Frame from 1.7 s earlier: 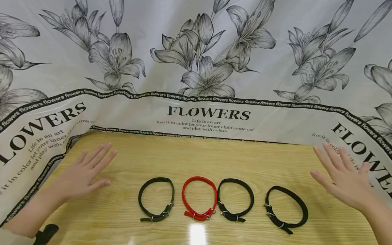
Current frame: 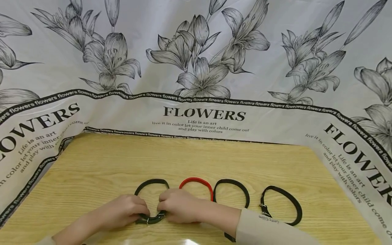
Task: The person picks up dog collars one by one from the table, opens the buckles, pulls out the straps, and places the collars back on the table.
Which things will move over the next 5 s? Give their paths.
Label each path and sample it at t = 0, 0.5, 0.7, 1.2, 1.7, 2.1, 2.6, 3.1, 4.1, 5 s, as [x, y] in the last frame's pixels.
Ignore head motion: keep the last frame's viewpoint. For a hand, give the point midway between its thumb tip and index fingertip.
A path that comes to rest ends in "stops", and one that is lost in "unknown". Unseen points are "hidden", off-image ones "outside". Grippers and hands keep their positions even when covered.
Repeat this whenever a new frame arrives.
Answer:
dark green dog collar: [152, 201] [152, 199] [154, 196] [159, 181] [167, 180] [174, 173] [177, 175] [179, 178] [184, 178] [187, 178]
left hand: [154, 217] [153, 214] [156, 208] [159, 188] [168, 182] [175, 175] [182, 177] stops
right hand: [169, 214] [166, 215] [168, 211] [175, 191] [182, 184] [190, 171] [189, 174] [195, 172] [205, 169] [207, 170]

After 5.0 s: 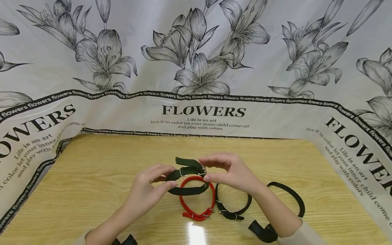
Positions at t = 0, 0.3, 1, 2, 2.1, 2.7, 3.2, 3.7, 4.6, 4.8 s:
left hand: [184, 178] [182, 174] [180, 168] [181, 171] [181, 171] [183, 173] [181, 170] stops
right hand: [208, 169] [212, 175] [214, 172] [213, 166] [212, 166] [212, 168] stops

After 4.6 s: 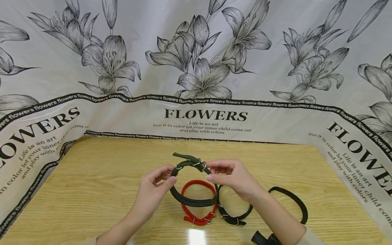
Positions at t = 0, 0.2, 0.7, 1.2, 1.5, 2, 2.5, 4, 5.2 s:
dark green dog collar: [193, 182] [193, 181] [194, 184] [193, 184] [194, 185] [198, 186] [200, 188] [195, 179] [200, 161]
left hand: [183, 174] [181, 173] [185, 176] [182, 174] [184, 176] [189, 177] [195, 179] [177, 161] [161, 142]
right hand: [212, 172] [214, 173] [213, 172] [215, 172] [215, 173] [214, 169] [214, 170] [226, 162] [249, 142]

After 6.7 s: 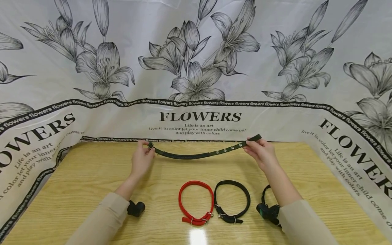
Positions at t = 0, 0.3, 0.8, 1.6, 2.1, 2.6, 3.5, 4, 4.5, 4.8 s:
dark green dog collar: [201, 152] [201, 153] [202, 150] [201, 144] [202, 146] stops
left hand: [158, 145] [159, 145] [163, 145] [158, 141] [159, 143] [155, 143] [175, 168] [189, 197] [199, 215] [200, 217]
right hand: [252, 140] [251, 140] [253, 138] [255, 140] [257, 143] [264, 140] [254, 147] [233, 174] [212, 212] [207, 222]

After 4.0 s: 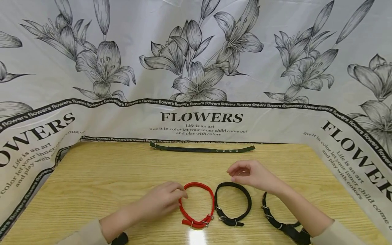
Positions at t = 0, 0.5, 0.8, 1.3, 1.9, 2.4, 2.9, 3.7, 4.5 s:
red dog collar: [197, 205] [197, 205] [196, 205] [196, 205] [195, 201] [194, 200] [193, 195] [195, 193] [196, 188]
left hand: [190, 199] [199, 217] [200, 220] [199, 219] [197, 213] [197, 208] [194, 197] [200, 191] [201, 188]
right hand: [234, 176] [213, 214] [207, 225] [205, 225] [207, 219] [208, 213] [210, 199] [207, 186] [211, 182]

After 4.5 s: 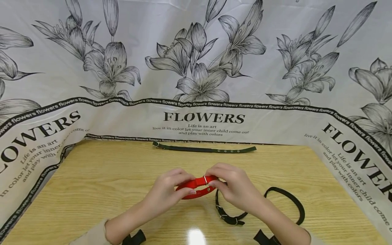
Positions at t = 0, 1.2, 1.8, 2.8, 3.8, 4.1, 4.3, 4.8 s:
red dog collar: [197, 187] [198, 184] [204, 181] [200, 176] [201, 176] [201, 176] [201, 175] [203, 178]
left hand: [203, 187] [200, 182] [202, 181] [194, 170] [193, 171] [192, 170] [193, 171] [195, 174]
right hand: [213, 181] [218, 173] [223, 164] [224, 172] [223, 168] [223, 168] [221, 167] [219, 166]

